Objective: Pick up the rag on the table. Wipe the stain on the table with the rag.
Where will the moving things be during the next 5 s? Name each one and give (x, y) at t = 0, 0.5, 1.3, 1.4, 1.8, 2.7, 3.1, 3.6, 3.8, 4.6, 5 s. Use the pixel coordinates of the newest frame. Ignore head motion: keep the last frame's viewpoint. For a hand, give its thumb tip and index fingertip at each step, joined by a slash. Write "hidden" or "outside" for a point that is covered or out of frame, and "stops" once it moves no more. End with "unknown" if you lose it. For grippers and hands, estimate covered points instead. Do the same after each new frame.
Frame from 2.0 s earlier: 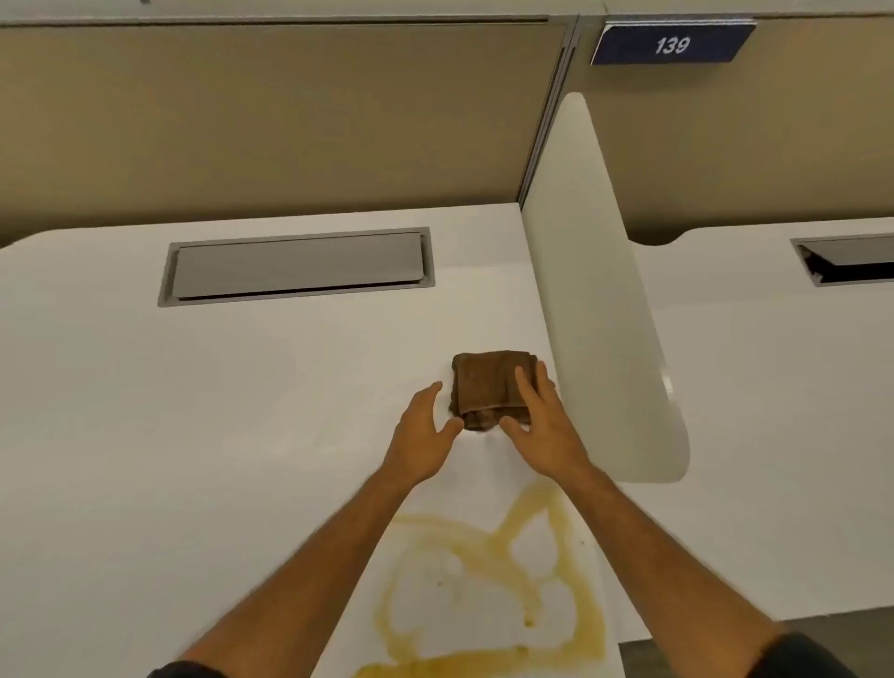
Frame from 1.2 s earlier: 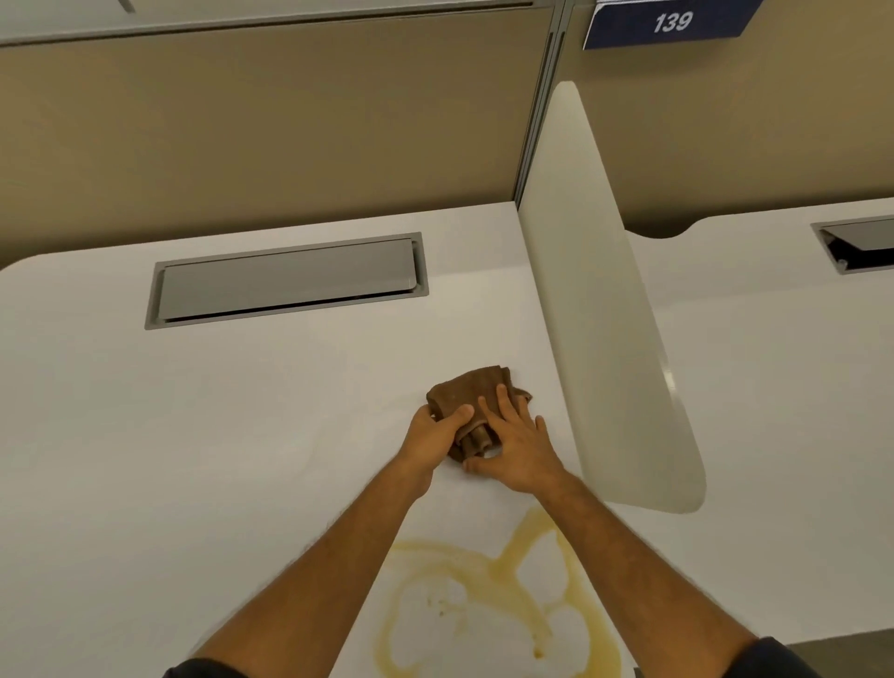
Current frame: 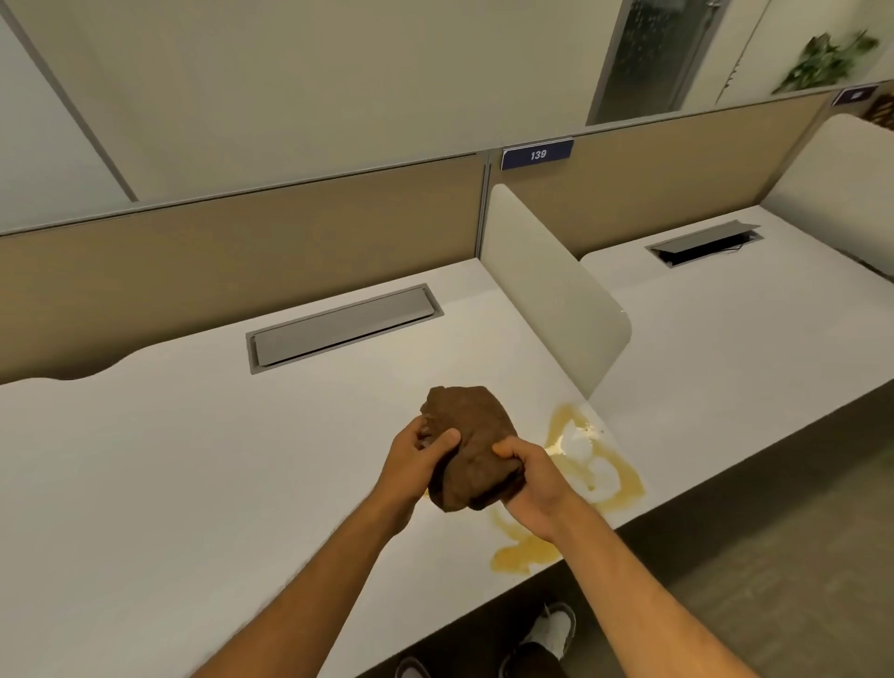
brown cloth rag: (469, 447) (487, 509) (491, 565) (474, 554) (452, 549) (452, 512) (444, 486) (428, 504) (436, 531) (455, 465) (431, 461)
left hand: (456, 429)/(454, 419) (482, 497)/(473, 466) (468, 559)/(471, 524) (450, 550)/(458, 518) (408, 552)/(405, 516) (403, 526)/(401, 481) (403, 527)/(400, 481) (400, 523)/(405, 484) (397, 524)/(400, 482) (403, 523)/(389, 475) (403, 523)/(387, 474)
right hand: (491, 450)/(465, 439) (482, 546)/(505, 454) (507, 567)/(501, 529) (493, 558)/(487, 518) (423, 596)/(449, 538) (444, 525)/(455, 498) (439, 489)/(453, 469) (409, 515)/(419, 501) (428, 549)/(433, 528) (447, 468)/(469, 453) (412, 480)/(423, 454)

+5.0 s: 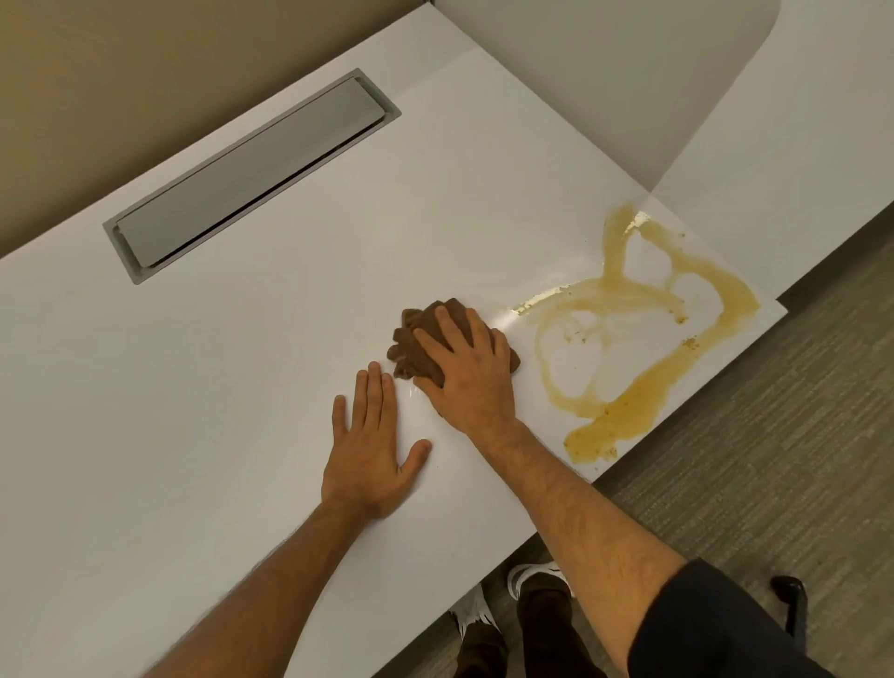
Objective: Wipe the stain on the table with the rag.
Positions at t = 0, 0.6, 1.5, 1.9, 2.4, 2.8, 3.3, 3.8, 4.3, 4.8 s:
brown cloth rag: (441, 341) (463, 424) (538, 421) (532, 395) (502, 361) (505, 439) (583, 428) (569, 403) (531, 349) (528, 328)
left hand: (426, 434)/(383, 375) (436, 450)/(390, 378) (476, 442)/(453, 367) (479, 441)/(454, 368) (486, 441)/(458, 364) (484, 455)/(454, 369) stops
right hand: (421, 374)/(428, 334) (468, 457)/(448, 424) (515, 453)/(539, 394) (510, 418)/(527, 369) (481, 378)/(487, 346) (486, 452)/(490, 430) (569, 428)/(592, 400) (543, 427)/(569, 378) (509, 368)/(518, 331) (524, 326)/(540, 296)

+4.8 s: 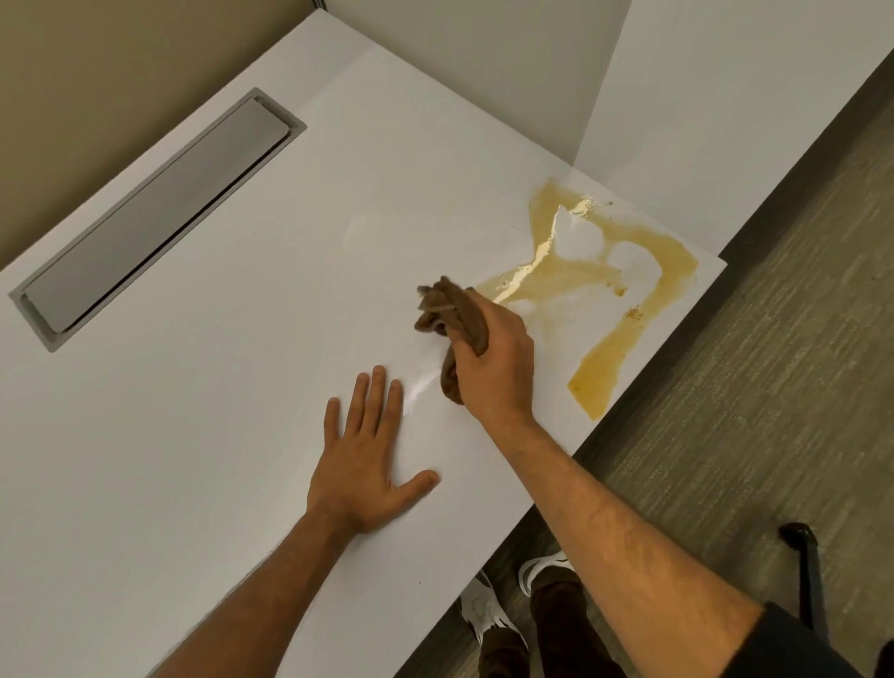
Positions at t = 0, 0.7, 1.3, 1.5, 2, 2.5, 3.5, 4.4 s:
brown cloth rag: (458, 330) (412, 281) (386, 297) (370, 334) (449, 408) (516, 406) (543, 356) (479, 407)
left hand: (440, 465)/(395, 380) (436, 459)/(394, 381) (424, 448)/(373, 374) (416, 441)/(361, 372) (418, 443)/(367, 373) (423, 447)/(386, 378) (459, 404)/(436, 337) (446, 396)/(432, 340)
right hand: (452, 328)/(465, 294) (386, 307)/(395, 269) (374, 342)/(357, 295) (366, 377)/(342, 339) (443, 449)/(425, 411) (520, 438)/(512, 392) (525, 389)/(536, 333) (461, 434)/(458, 401)

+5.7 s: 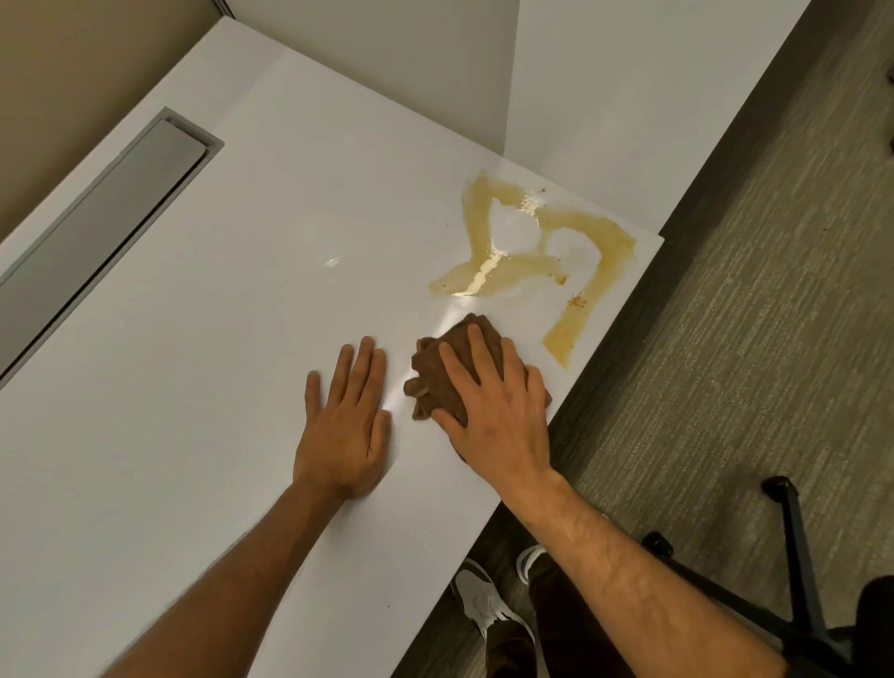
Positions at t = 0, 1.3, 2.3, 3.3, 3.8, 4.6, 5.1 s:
brown cloth rag: (462, 369) (437, 275) (400, 252) (496, 371) (517, 346) (475, 359) (569, 307)
left hand: (381, 408)/(374, 351) (386, 408)/(375, 353) (407, 412)/(377, 349) stops
right hand: (438, 409)/(455, 342) (425, 297)/(445, 244) (397, 277)/(401, 225) (510, 399)/(508, 344) (500, 378)/(520, 313) (477, 362)/(477, 324) (545, 328)/(586, 269)

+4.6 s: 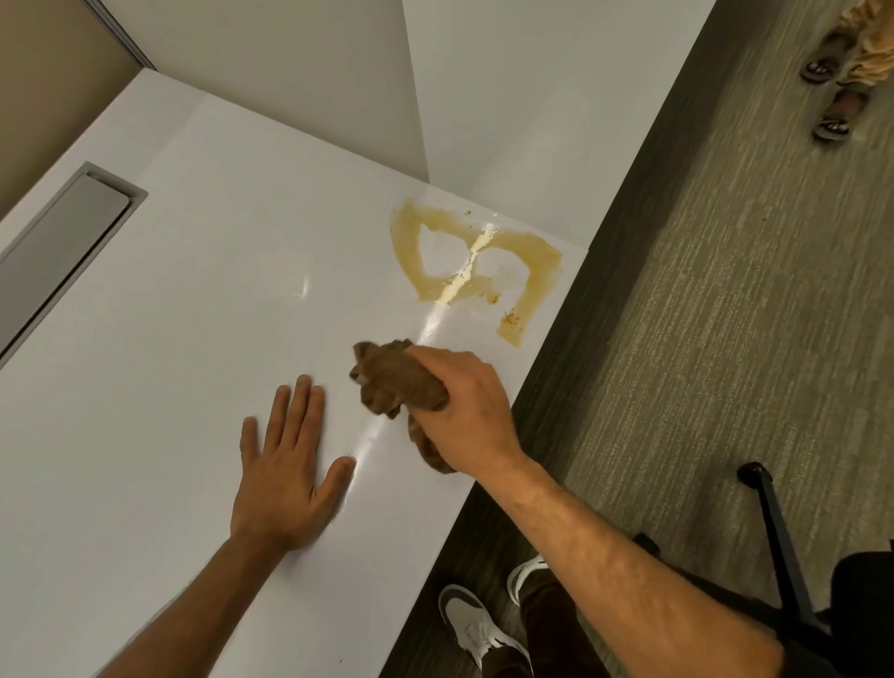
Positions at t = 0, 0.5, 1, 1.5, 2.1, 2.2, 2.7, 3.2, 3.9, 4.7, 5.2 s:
brown cloth rag: (407, 389) (502, 325) (457, 333) (460, 319) (391, 308) (373, 329) (409, 384) (388, 276) (376, 423) (508, 314) (532, 278)
left hand: (346, 453)/(314, 390) (344, 452)/(312, 390) (344, 452)/(312, 390) (345, 452)/(314, 389) (345, 451)/(313, 388) (346, 451)/(313, 387) (343, 453)/(309, 389) (345, 451)/(309, 388) (354, 457)/(296, 388) (408, 373)/(354, 309) (411, 365)/(361, 308)
right hand: (409, 392)/(406, 354) (481, 348)/(514, 287) (442, 363)/(450, 298) (458, 347)/(473, 284) (375, 326)/(396, 274) (359, 354)/(369, 303) (414, 401)/(397, 345) (357, 304)/(373, 243) (378, 473)/(353, 428) (497, 315)/(498, 270) (518, 287)/(546, 237)

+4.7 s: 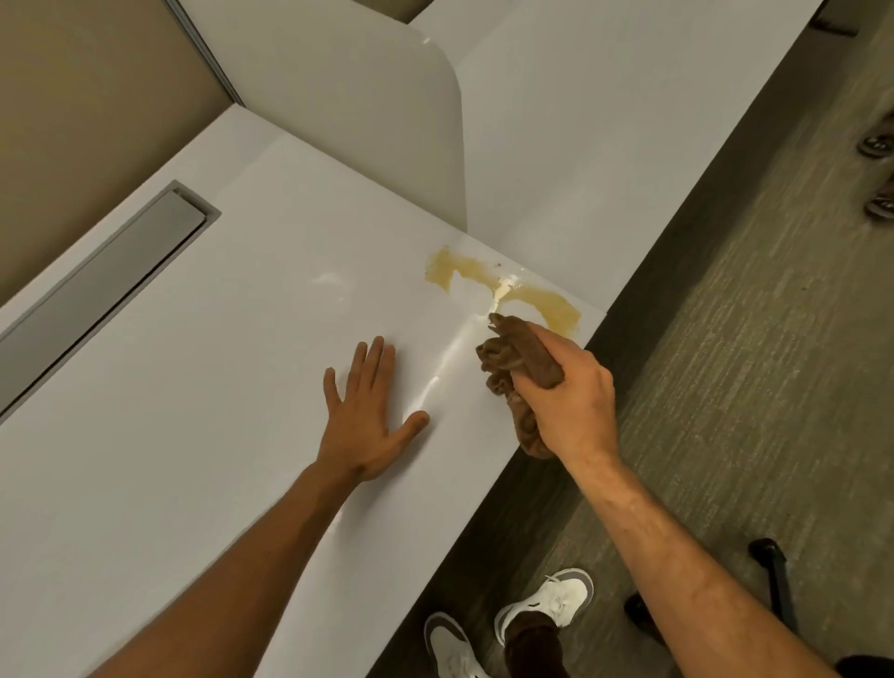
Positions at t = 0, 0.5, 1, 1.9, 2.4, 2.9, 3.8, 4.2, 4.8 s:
brown cloth rag: (520, 370) (550, 334) (548, 311) (462, 363) (528, 299) (467, 297) (464, 267) (415, 277) (387, 358)
left hand: (424, 408)/(383, 342) (427, 399)/(390, 341) (427, 399)/(389, 343) (429, 395)/(393, 340) (427, 397)/(390, 340) (429, 399)/(390, 341) (429, 399)/(389, 343) (432, 399)/(389, 342) (402, 386)/(350, 337)
right hand: (510, 369)/(516, 330) (536, 340)/(567, 298) (525, 324)/(561, 278) (453, 380)/(450, 335) (497, 310)/(532, 264) (451, 309)/(451, 272) (434, 256)/(466, 233) (399, 283)/(405, 251) (382, 385)/(384, 330)

